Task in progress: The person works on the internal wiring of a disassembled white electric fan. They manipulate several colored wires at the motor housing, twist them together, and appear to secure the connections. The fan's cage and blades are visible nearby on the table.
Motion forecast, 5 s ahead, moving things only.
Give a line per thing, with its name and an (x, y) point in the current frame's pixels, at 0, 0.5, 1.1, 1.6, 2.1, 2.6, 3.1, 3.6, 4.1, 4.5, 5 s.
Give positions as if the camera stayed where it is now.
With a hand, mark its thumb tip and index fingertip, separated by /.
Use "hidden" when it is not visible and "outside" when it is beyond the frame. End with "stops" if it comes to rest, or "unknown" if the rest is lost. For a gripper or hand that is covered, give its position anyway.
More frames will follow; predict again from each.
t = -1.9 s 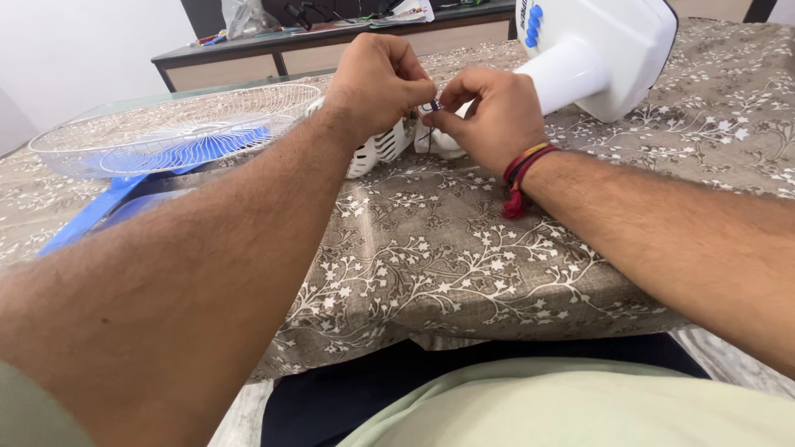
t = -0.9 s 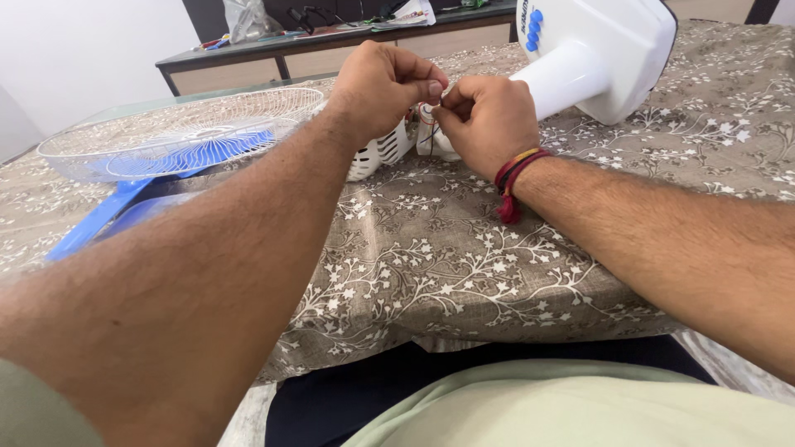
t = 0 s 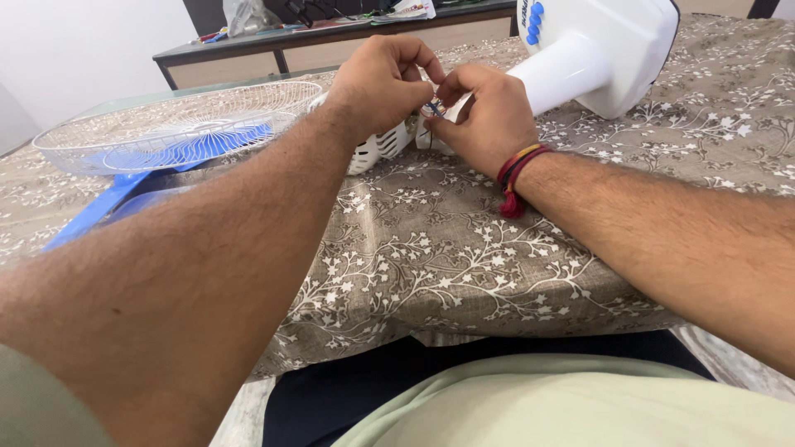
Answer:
thin blue screwdriver shaft: (435, 109) (474, 77) (464, 96) (456, 93) (456, 94) (447, 94) hidden hidden hidden (437, 99) (430, 101)
left hand: (423, 93)/(433, 82) (431, 73)/(435, 72) (437, 79)/(436, 77) (464, 67)/(463, 54) (460, 73)/(465, 63) (446, 69)/(451, 60) (436, 79)/(432, 75) (441, 79)/(442, 76) (444, 80)/(436, 79) (439, 78)/(418, 87) (440, 82)/(414, 96)
right hand: (431, 123)/(447, 100) (465, 85)/(472, 51) (452, 106)/(458, 99) (458, 103)/(451, 88) (454, 107)/(457, 91) (450, 104)/(454, 87) (437, 114)/(445, 105) (447, 101)/(438, 93) (445, 107)/(451, 105) (440, 112)/(447, 97) (430, 111)/(435, 111)

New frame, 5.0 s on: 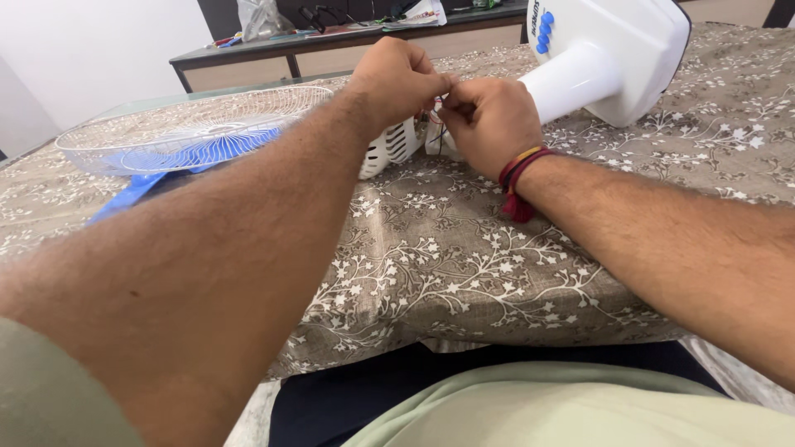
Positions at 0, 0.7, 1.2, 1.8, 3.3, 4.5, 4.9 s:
left hand: (453, 82)/(426, 97) (445, 93)/(440, 85) (458, 82)/(449, 89) (451, 75)/(440, 79) (449, 81)/(438, 88) (459, 80)/(440, 88) (452, 77)/(447, 75)
right hand: (441, 112)/(446, 112) (443, 120)/(456, 110) (458, 112)/(451, 106) (470, 103)/(472, 96) (468, 102)/(472, 95) (448, 113)/(458, 108) (446, 113)/(448, 103)

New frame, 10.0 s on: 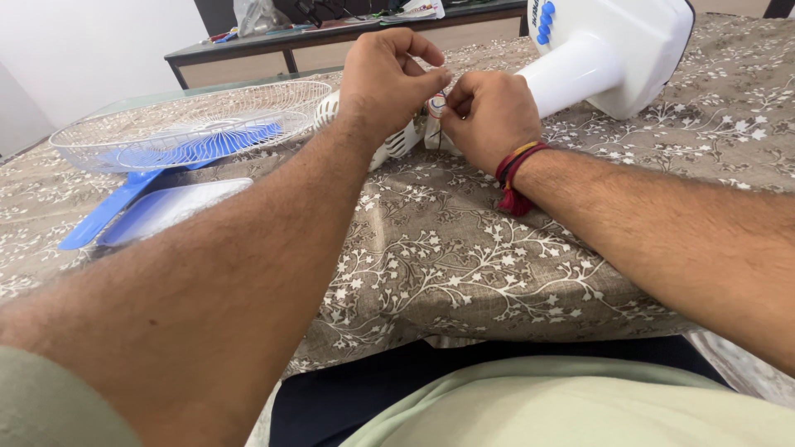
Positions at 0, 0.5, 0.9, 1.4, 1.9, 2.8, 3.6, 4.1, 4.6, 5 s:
left hand: (443, 78)/(432, 67) (449, 84)/(434, 87) (448, 91)/(434, 91) (445, 86)/(429, 88) (440, 88)/(428, 88) (441, 84)/(431, 76) (451, 82)/(443, 81) (443, 83)/(439, 81) stops
right hand: (443, 112)/(451, 108) (456, 116)/(457, 104) (462, 105)/(464, 91) (463, 105)/(465, 89) (461, 105)/(463, 89) (442, 109)/(449, 98) (451, 107)/(450, 98) (469, 98)/(470, 90) (469, 105)/(467, 94) (467, 105)/(466, 95)

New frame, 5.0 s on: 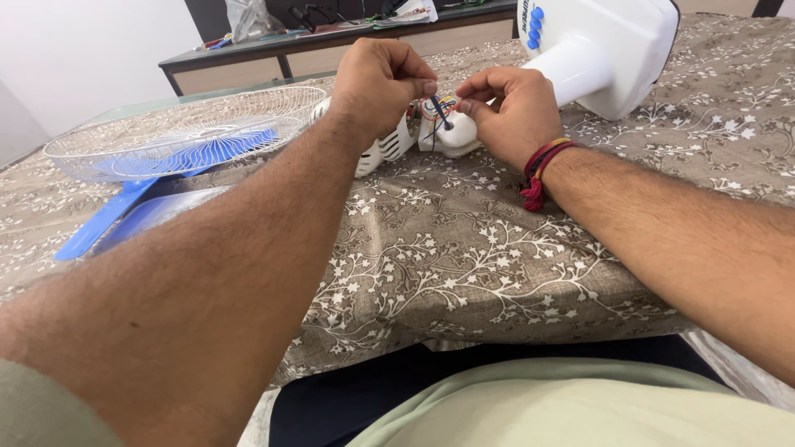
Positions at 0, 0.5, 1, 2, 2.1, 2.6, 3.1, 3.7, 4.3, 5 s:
left hand: (437, 89)/(429, 84) (437, 90)/(431, 85) (436, 93)/(432, 84) (434, 88)/(424, 60) (438, 89)/(428, 61) (438, 82)/(429, 65) (445, 82)/(423, 59) (429, 79)/(429, 65) (435, 79)/(426, 64) (412, 60)/(416, 49)
right hand: (461, 106)/(460, 95) (461, 104)/(460, 95) (441, 118)/(445, 109) (435, 115)/(446, 110) (440, 118)/(444, 111) (433, 119)/(451, 112) (435, 111)/(444, 108) (442, 112)/(434, 107) (432, 110)/(450, 105) (436, 111)/(456, 117)

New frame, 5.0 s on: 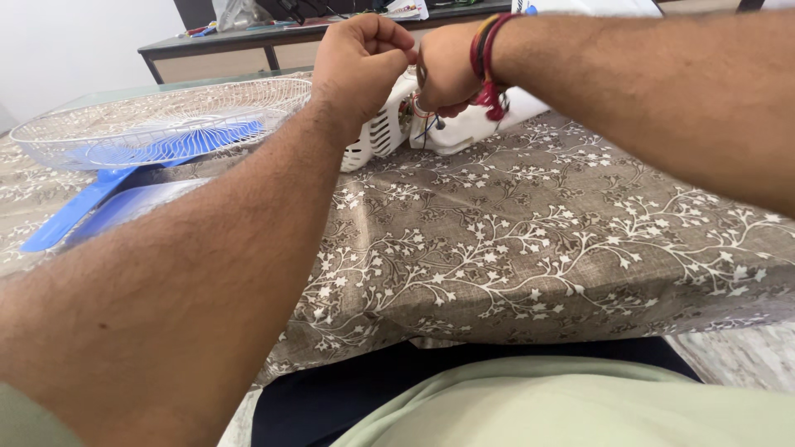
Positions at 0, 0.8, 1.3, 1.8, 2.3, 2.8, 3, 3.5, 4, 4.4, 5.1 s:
left hand: (404, 57)/(408, 45) (405, 71)/(413, 64) (432, 85)/(423, 73) (432, 87)/(414, 90) (442, 85)/(429, 87) (440, 86)/(420, 92) (439, 85)/(420, 93) (444, 84)/(424, 86) (447, 82)/(415, 94) (439, 84)/(419, 96) (435, 89)/(416, 91)
right hand: (427, 110)/(447, 116) (438, 103)/(453, 115) (448, 104)/(451, 112) (432, 110)/(456, 102) (436, 112)/(433, 103) (430, 117)/(444, 115) (433, 116)/(450, 116) (436, 113)/(449, 109) (444, 106)/(452, 78) (436, 111)/(447, 88) (438, 116)/(448, 88)

